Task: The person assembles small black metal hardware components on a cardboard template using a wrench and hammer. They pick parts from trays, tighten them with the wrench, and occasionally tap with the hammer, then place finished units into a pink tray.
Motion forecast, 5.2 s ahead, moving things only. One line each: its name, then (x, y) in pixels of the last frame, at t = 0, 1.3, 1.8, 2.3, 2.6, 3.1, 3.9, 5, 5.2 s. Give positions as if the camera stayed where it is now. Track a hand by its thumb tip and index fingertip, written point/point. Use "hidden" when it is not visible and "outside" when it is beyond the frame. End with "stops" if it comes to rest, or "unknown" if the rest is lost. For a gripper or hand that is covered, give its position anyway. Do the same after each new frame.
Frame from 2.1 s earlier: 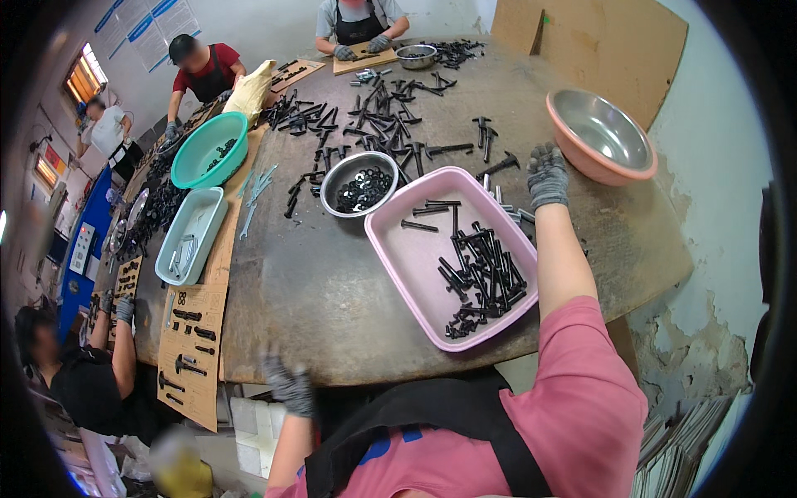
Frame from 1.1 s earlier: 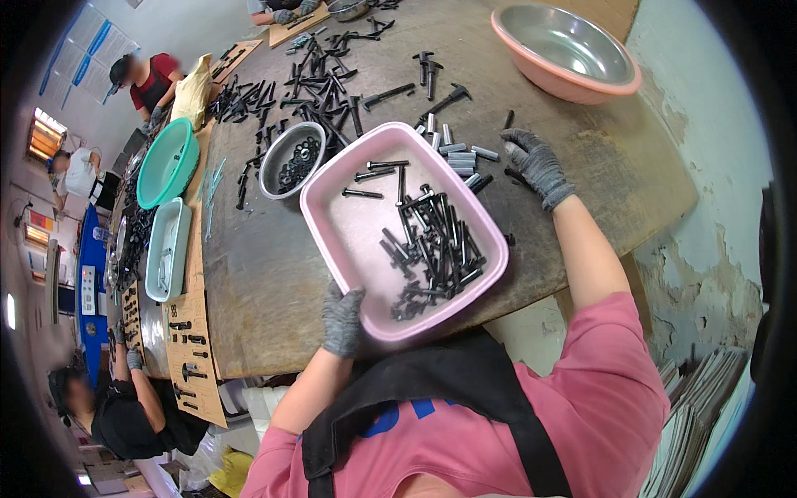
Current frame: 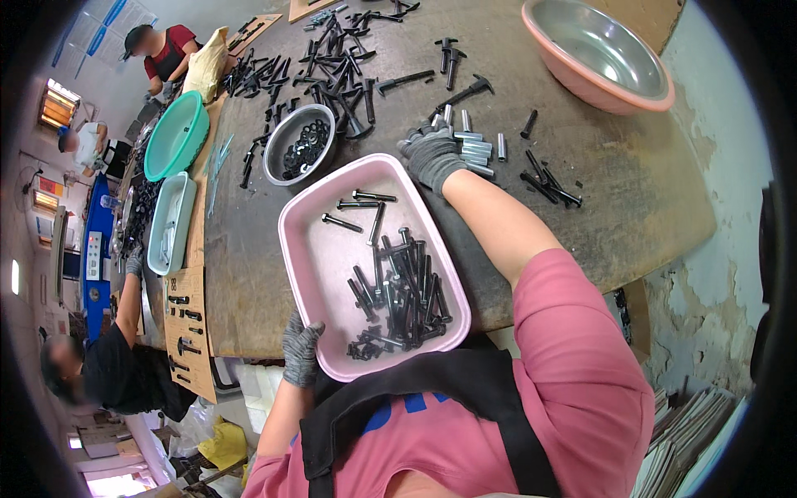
pink rectangular tray of black bolts: (374, 265) (410, 203) stops
thick stack of printed cardboard templates: hidden outside outside outside outside (445, 62) (413, 49) (433, 21) (429, 22)
bunch of silver metal sleeves: (471, 149) hidden (513, 129) stops
left hand: (320, 325)/(314, 302) (285, 297)/(280, 276) (263, 322)/(256, 306) (269, 324)/(262, 310) (278, 325)/(271, 314) (279, 327)/(272, 317) stops
right hand: (411, 151)/(405, 144) (355, 152)/(340, 103) unknown

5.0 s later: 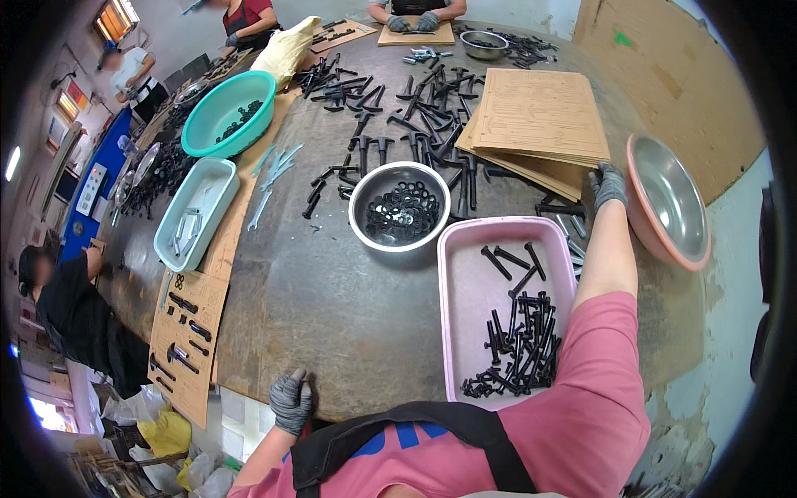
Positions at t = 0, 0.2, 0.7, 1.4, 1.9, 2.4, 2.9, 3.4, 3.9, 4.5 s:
thick stack of printed cardboard templates: (539, 115) (535, 114) (525, 105) (520, 130) (518, 126) (517, 129) (528, 123) (535, 86) (368, 146) (309, 334)
left hand: (307, 385)/(303, 372) (308, 385)/(304, 373) (310, 384)/(307, 371) (310, 385)/(306, 372) (310, 385)/(307, 372) (307, 385)/(304, 371) (310, 388)/(308, 375) (298, 394)/(293, 382) (243, 375)/(254, 334) (257, 400)/(243, 378)
right hand: (599, 160)/(600, 160) (600, 153)/(599, 156) (590, 136)/(586, 139) (570, 169)/(580, 178) (564, 157)/(573, 167) (555, 191)/(571, 162) (591, 176)/(591, 181) (605, 119)/(597, 122) (563, 190)/(532, 173) (410, 373)/(396, 340)

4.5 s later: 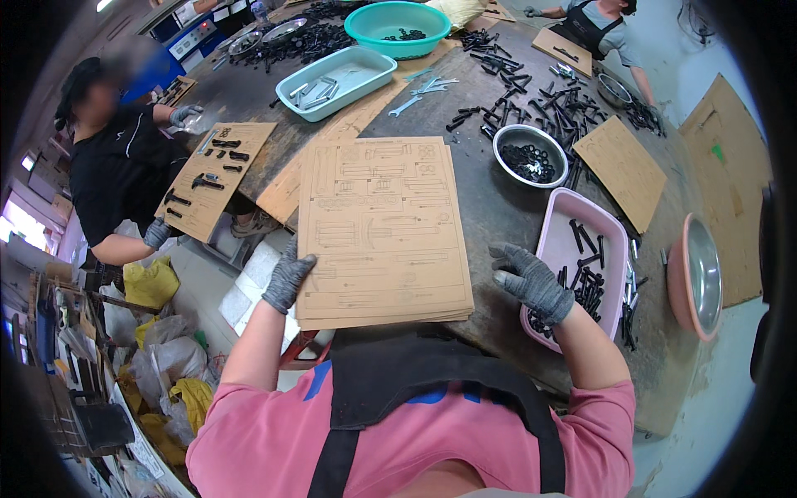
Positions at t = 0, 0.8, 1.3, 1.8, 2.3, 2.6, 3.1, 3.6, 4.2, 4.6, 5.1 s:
thick stack of printed cardboard templates: (381, 232) (409, 231) stops
bunch of short black bolts: (462, 118) (462, 118) (459, 130) (458, 129) (493, 108) (495, 116) (437, 123) (380, 168) (390, 169) (380, 168) (391, 169)
left hand: (316, 256)/(309, 232) (430, 225)/(425, 193) (430, 228)/(426, 197) (430, 229)/(426, 198) (428, 230)/(426, 198) (428, 230)/(426, 198) (424, 217)/(410, 177) (377, 173)/(375, 170) (371, 180)/(372, 165) stops
right hand: (495, 279)/(492, 248) (476, 128)/(478, 116) (468, 132)/(464, 118) (463, 129)/(460, 120) (499, 116)/(501, 113) (505, 115)/(506, 116) (446, 129)/(447, 127) (391, 161)/(392, 146) (422, 162)/(426, 156) (401, 177)/(394, 165) (409, 176)/(406, 163)

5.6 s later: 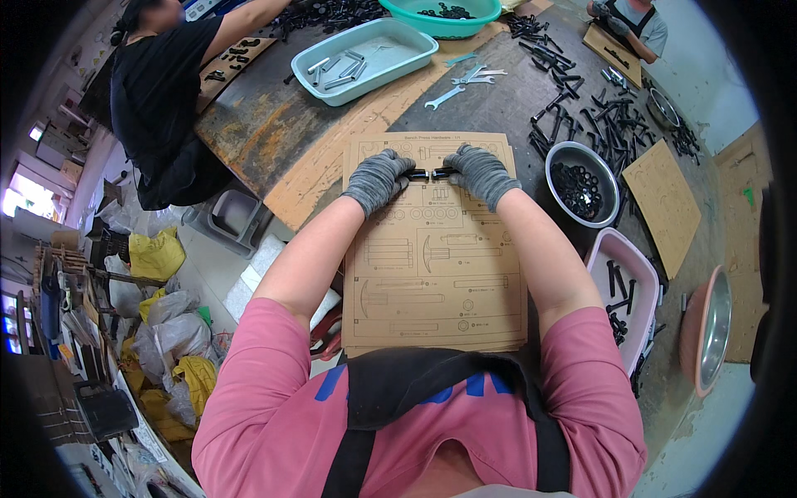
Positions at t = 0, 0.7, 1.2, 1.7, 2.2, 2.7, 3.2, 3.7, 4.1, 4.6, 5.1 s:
silver open-ended wrench: (445, 96) (445, 96) (450, 94) (461, 80) (471, 87) (461, 159) (427, 225) (413, 254) (435, 260) (367, 166) (369, 164)
silver open-ended wrench: (473, 80) (473, 80) (473, 80) (473, 80) (478, 77) (473, 172) (464, 218) (435, 255) (438, 257) (367, 166) (369, 164)
left hand: (403, 181)/(410, 166) (407, 145)/(400, 128) (438, 103)/(434, 95) (461, 78)/(453, 73) (458, 82)/(450, 78) (451, 184)/(449, 176) (435, 241)/(436, 219) (440, 257)/(439, 234) (422, 266)/(418, 251) (374, 165)/(361, 160) (376, 178)/(361, 169)
right hand: (452, 179)/(448, 165) (456, 183)/(453, 180) (458, 189)/(450, 188) (453, 194)/(448, 190) (451, 195)/(446, 191) (489, 160)/(468, 160) (497, 229)/(490, 221) (438, 269)/(435, 251) (457, 253)/(449, 237) (469, 256)/(467, 239) (465, 265)/(463, 247)

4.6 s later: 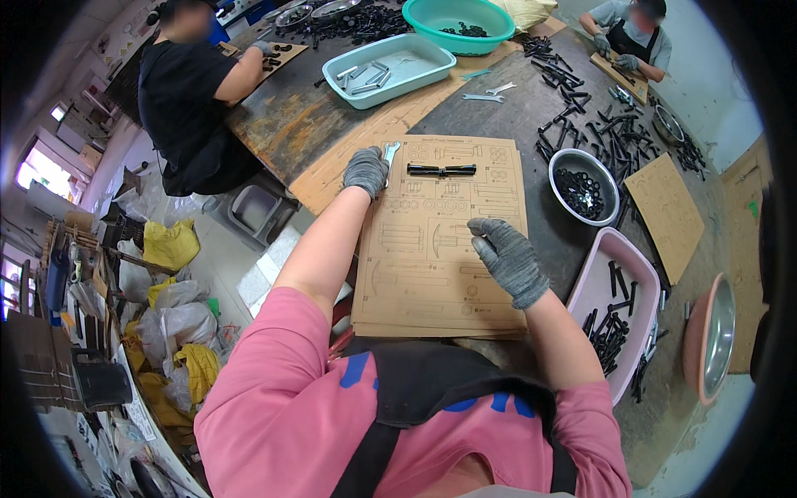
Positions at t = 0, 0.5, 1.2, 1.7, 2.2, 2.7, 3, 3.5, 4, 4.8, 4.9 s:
bunch of long black bolts: hidden hidden hidden hidden hidden hidden (589, 332) (584, 318) (608, 304) (519, 241) (511, 231)
left hand: (393, 163)/(382, 159) (394, 175)/(381, 167) (365, 167)/(365, 158) (337, 210)/(336, 200) (349, 213)/(349, 203) (362, 213)/(363, 202) (389, 214)/(391, 200) (392, 220)/(394, 205) (396, 223)/(397, 209) (509, 254)/(515, 221) (505, 244)/(508, 224)
right hand: (476, 242)/(474, 227) (472, 250)/(470, 235) (566, 227)/(569, 211) (567, 207)/(569, 185) (576, 197)/(573, 187) (619, 258)/(620, 249) (588, 331)/(603, 330) (578, 327)/(587, 319) (612, 305)/(611, 302) (512, 254)/(507, 250) (502, 245)/(501, 244)

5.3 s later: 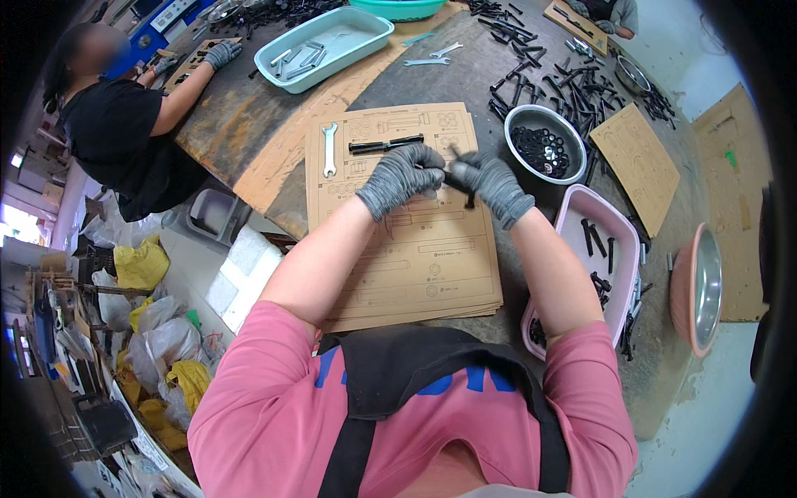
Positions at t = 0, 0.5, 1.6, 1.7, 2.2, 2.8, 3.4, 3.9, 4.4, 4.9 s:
bunch of long black bolts: (453, 178) (445, 161) stops
long black bolt: (472, 195) hidden (547, 250) (546, 250) (511, 262) (380, 295) stops
bunch of silver metal sleeves: (638, 294) (638, 294) (638, 294) (638, 294) (638, 294) (638, 294) (638, 294) (638, 294) (636, 284) (606, 209)
left hand: (441, 177)/(442, 169) (428, 171)/(439, 162) (439, 187)/(440, 172) (439, 185)/(440, 173) (436, 182)/(435, 165) (396, 200)/(397, 177) (389, 200)/(391, 178) (382, 201)/(387, 178) (383, 200)/(386, 178) (388, 196)/(392, 177)
right hand: (450, 168)/(452, 170) (451, 194)/(455, 182) (545, 231)/(541, 221) (544, 232)/(540, 222) (508, 250)/(510, 247) (391, 298)/(394, 290) (435, 291)/(436, 272) (643, 283)/(646, 280) (627, 282)/(633, 285) (599, 215)/(598, 206)

